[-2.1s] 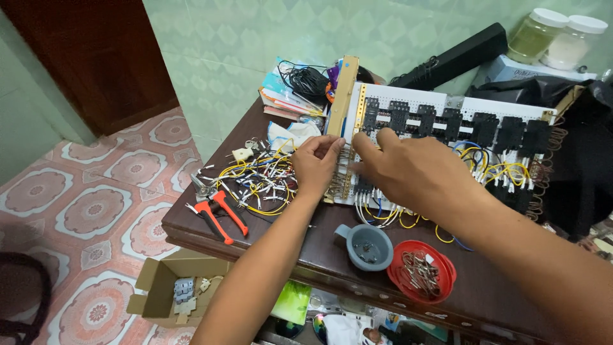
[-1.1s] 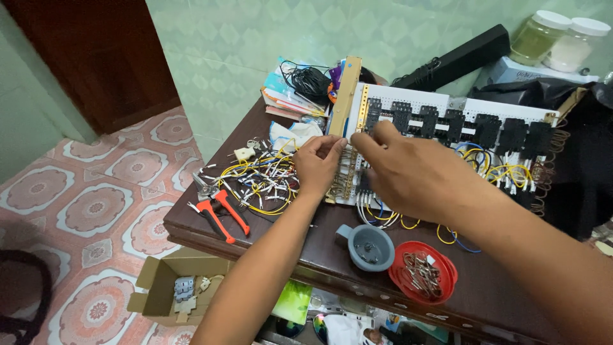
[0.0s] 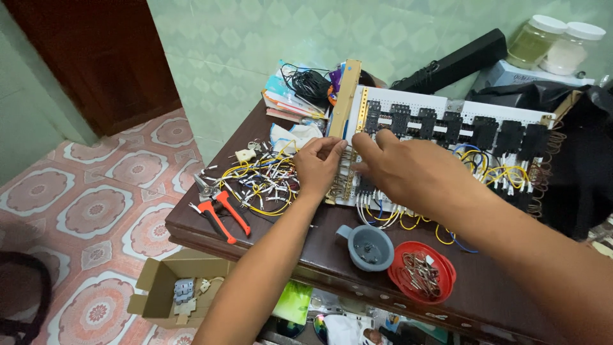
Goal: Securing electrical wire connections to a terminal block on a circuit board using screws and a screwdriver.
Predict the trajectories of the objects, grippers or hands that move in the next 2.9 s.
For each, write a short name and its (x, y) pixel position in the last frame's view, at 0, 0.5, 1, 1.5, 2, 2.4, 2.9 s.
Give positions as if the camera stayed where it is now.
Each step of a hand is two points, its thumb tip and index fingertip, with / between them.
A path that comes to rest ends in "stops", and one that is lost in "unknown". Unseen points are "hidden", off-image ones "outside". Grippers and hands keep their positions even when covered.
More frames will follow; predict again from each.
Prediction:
right hand: (366, 166)/(370, 154) (363, 165)/(369, 152) (375, 162)/(372, 157) (376, 162)/(373, 151) (370, 163)/(369, 151) (376, 167)/(369, 148) (379, 163)/(377, 157)

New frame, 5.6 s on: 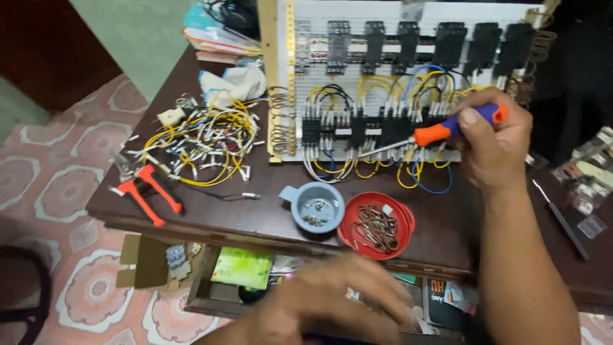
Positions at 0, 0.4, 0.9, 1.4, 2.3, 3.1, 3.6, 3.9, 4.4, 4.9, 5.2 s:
orange and blue screwdriver: (433, 134) (456, 130) (452, 132) (376, 177) (383, 171) (395, 161) (398, 154) (396, 154) (398, 152) (385, 149) (395, 135)
bent copper wire loop: hidden hidden hidden (303, 132) hidden hidden hidden hidden (302, 170) (287, 165) (269, 143)
small silver screw: hidden hidden hidden hidden (318, 196) (325, 196) (322, 179) (323, 180) (325, 177) (311, 161) (311, 141)
left hand: outside/(400, 342) (355, 222)/(363, 222) (370, 210)/(371, 209) (299, 133)/(314, 130) (299, 145)/(306, 155) (325, 203)/(326, 198) (322, 187)/(316, 183) (325, 186)/(318, 179) (326, 183)/(319, 179) (319, 167)/(309, 164) (301, 146)/(289, 116)
right hand: (465, 112)/(460, 113) (495, 100)/(482, 112) (492, 101)/(482, 113) (392, 161)/(391, 156) (405, 151)/(401, 152) (423, 135)/(412, 141) (434, 133)/(421, 134) (429, 135)/(419, 134) (433, 135)/(421, 132) (411, 142)/(407, 139) (428, 123)/(424, 124)

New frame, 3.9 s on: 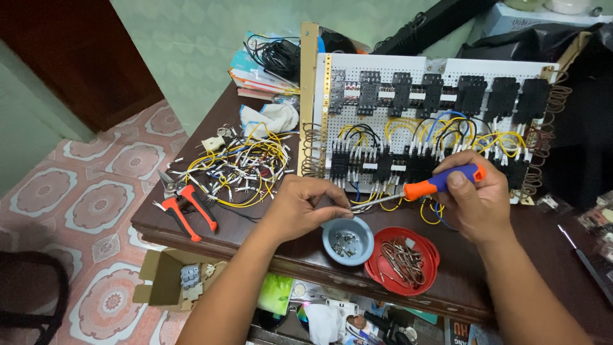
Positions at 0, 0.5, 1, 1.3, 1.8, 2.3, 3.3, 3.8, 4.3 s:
orange and blue screwdriver: (420, 190) (421, 187) (408, 185) (418, 172) (422, 166) (424, 165) (423, 168) (415, 170) (360, 135)
bent copper wire loop: hidden (332, 198) (317, 193) (302, 172) (279, 140) (295, 113) (294, 129) stops
small silver screw: (351, 209) (352, 206) (339, 191) (340, 173) (348, 167) (350, 168) (348, 172) (342, 172) (305, 127)
left hand: (352, 215)/(346, 208) (353, 212)/(347, 208) (346, 197)/(337, 193) (331, 176)/(322, 149) (287, 142)/(285, 122) (295, 108)/(298, 99) (300, 118)/(299, 116) stops
right hand: (452, 174)/(441, 173) (455, 174)/(443, 171) (433, 179)/(429, 176) (450, 163)/(445, 164) (454, 156)/(451, 162) (456, 156)/(452, 160) (455, 158)/(450, 160) (447, 160)/(443, 163) (370, 142)/(386, 127)

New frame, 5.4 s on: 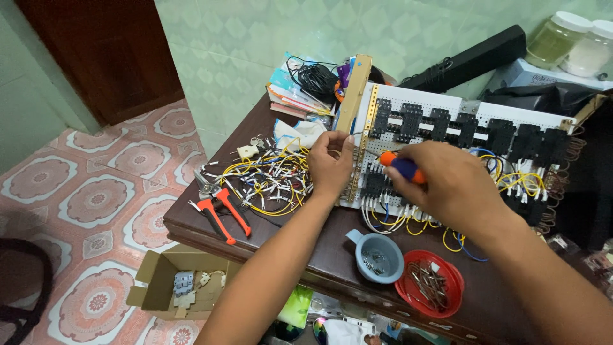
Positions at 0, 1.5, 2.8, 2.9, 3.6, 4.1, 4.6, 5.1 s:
right hand: (391, 176)/(403, 156) (364, 170)/(380, 150) (384, 164)/(376, 154) (383, 155)/(379, 148) (403, 152)/(391, 139) (393, 155)/(382, 147) (373, 157)/(375, 147) (389, 155)/(373, 147)

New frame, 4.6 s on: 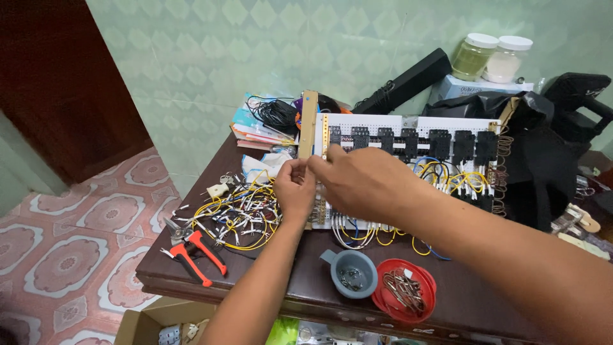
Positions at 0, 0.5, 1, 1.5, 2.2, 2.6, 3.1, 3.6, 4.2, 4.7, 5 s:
orange and blue screwdriver: hidden hidden hidden hidden hidden hidden hidden (358, 154) (422, 163) stops
right hand: (321, 181)/(323, 171) (336, 177)/(323, 171) (336, 172)/(327, 170) (334, 174)/(328, 169) (335, 177)/(332, 175) (335, 184)/(328, 178) (330, 175)/(335, 171) (363, 162)/(378, 146) (440, 161)/(442, 162) stops

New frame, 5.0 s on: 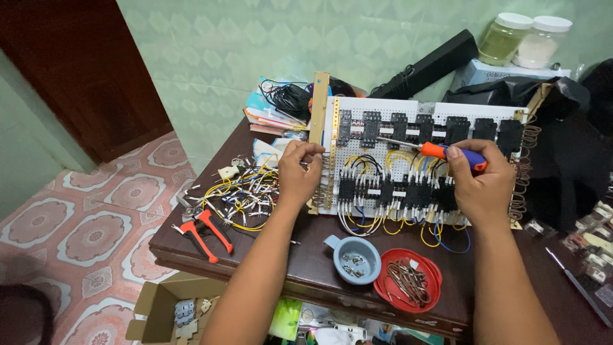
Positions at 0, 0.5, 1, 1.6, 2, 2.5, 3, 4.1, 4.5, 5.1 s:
orange and blue screwdriver: (433, 150) (431, 151) (430, 152) (429, 152) (438, 162) (385, 218) (378, 218) (409, 200) (409, 197) (389, 185)
small silver screw: hidden hidden hidden hidden hidden hidden (354, 245) (363, 236) (361, 228) (346, 196)
left hand: (316, 155)/(323, 150) (317, 155)/(324, 150) (318, 157)/(327, 152) (320, 152)/(321, 149) (332, 151)/(330, 150) (353, 191)/(350, 186) (360, 200)/(356, 202) (364, 243)/(364, 237) (361, 230)/(361, 228) (344, 198)/(344, 196)
right hand: (453, 149)/(454, 150) (451, 150)/(454, 149) (448, 151)/(450, 151) (449, 151)/(451, 150) (457, 154)/(457, 155) (387, 207)/(390, 194) (381, 206)/(382, 195) (422, 181)/(423, 173) (423, 179)/(426, 170) (405, 187)/(413, 168)

